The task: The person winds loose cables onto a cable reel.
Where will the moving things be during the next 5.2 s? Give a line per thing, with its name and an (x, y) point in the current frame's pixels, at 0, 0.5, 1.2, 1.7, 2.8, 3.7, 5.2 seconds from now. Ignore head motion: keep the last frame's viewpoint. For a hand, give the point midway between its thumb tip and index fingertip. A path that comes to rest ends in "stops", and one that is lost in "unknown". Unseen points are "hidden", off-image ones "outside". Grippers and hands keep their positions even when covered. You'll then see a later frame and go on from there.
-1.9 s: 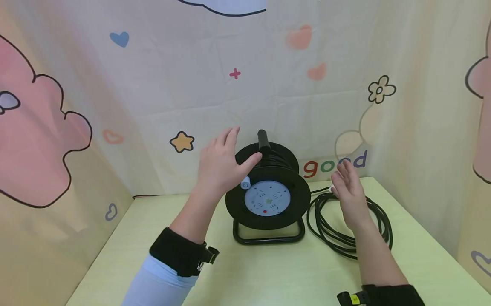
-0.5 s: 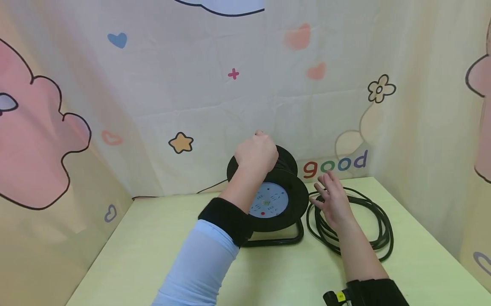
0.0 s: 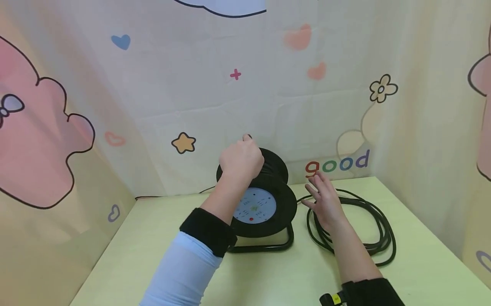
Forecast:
black cable reel with blue socket face: (255, 196) (241, 200) (224, 205) (209, 208) (194, 210) (190, 211) (190, 211)
loose black cable with white plug: (353, 226) (353, 226) (353, 226) (353, 226) (353, 226) (353, 226) (330, 232)
left hand: (253, 144) (238, 148) (218, 152) (203, 153) (188, 155) (161, 175) (160, 218)
right hand: (315, 172) (300, 176) (277, 179) (263, 181) (252, 183) (257, 170) (243, 219)

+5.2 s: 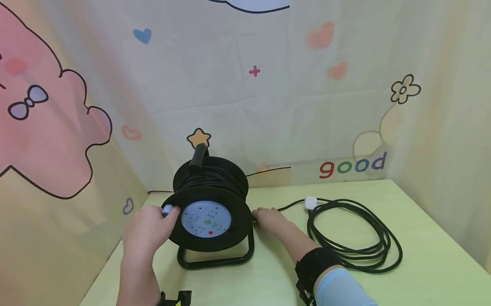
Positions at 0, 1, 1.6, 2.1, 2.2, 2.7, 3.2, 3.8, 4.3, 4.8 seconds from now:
loose black cable with white plug: (354, 234) (355, 230) (345, 231) (345, 231) (345, 231) (345, 235) (340, 237) (329, 239) (328, 239) (325, 242)
left hand: (179, 213) (176, 215) (176, 215) (176, 215) (177, 215) (184, 205) (202, 198) (238, 207) (249, 221) (251, 223)
right hand: (257, 217) (272, 202) (314, 192) (323, 190) (322, 191) (313, 194) (299, 199) (277, 202) (263, 207) (258, 210)

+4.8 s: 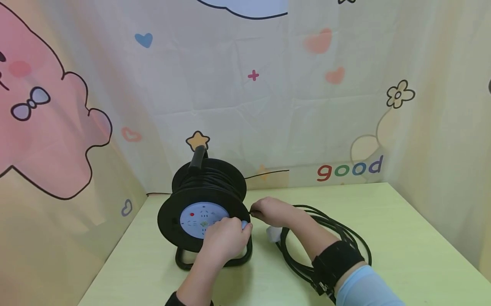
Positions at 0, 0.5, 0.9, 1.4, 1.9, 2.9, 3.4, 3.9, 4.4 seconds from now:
loose black cable with white plug: (322, 243) (317, 248) (319, 245) (323, 245) (323, 245) (315, 247) (311, 248) (319, 246) (321, 245)
left hand: (249, 224) (249, 226) (248, 228) (248, 228) (247, 230) (231, 248) (215, 253) (200, 253) (194, 251)
right hand: (256, 212) (279, 206) (298, 201) (313, 198) (311, 198) (285, 207) (270, 209) (259, 213) (253, 215)

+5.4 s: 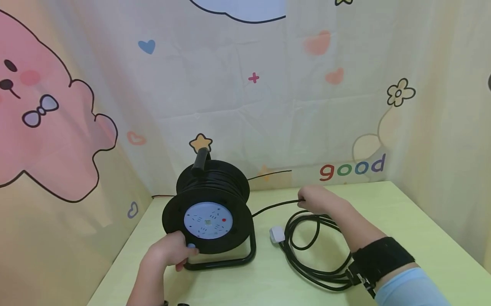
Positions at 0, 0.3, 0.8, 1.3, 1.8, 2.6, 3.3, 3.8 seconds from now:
loose black cable with white plug: (319, 246) (322, 244) (328, 244) (329, 242) (331, 238) (333, 238) (331, 240) (324, 239)
left hand: (198, 250) (199, 251) (198, 251) (198, 251) (197, 250) (194, 249) (183, 241) (174, 229)
right hand: (301, 204) (311, 203) (314, 198) (320, 184) (327, 192) (325, 191) (310, 192) (289, 193)

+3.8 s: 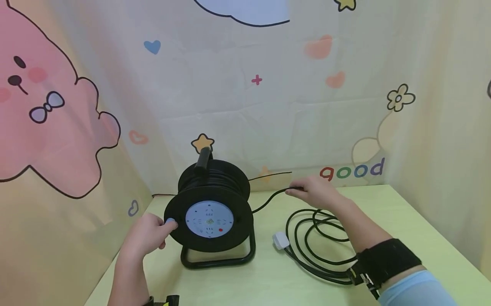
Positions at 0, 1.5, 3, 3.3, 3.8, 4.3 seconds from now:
loose black cable with white plug: (324, 240) (311, 240) (332, 236) (333, 235) (331, 236) (329, 238)
left hand: (176, 227) (195, 200) (194, 202) (194, 202) (199, 197) (217, 197)
right hand: (290, 193) (271, 202) (340, 189) (342, 192) (336, 193) (322, 195)

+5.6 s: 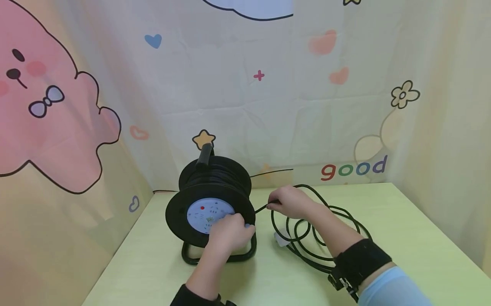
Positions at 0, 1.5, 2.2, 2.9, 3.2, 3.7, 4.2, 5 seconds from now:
loose black cable with white plug: (318, 231) (316, 233) (325, 231) (342, 232) (345, 232) (345, 233) (344, 233) (340, 235)
left hand: (250, 226) (248, 229) (248, 229) (248, 230) (248, 231) (247, 232) (238, 241) (220, 244)
right hand: (271, 205) (293, 206) (322, 190) (332, 191) (332, 191) (330, 192) (318, 193) (301, 198)

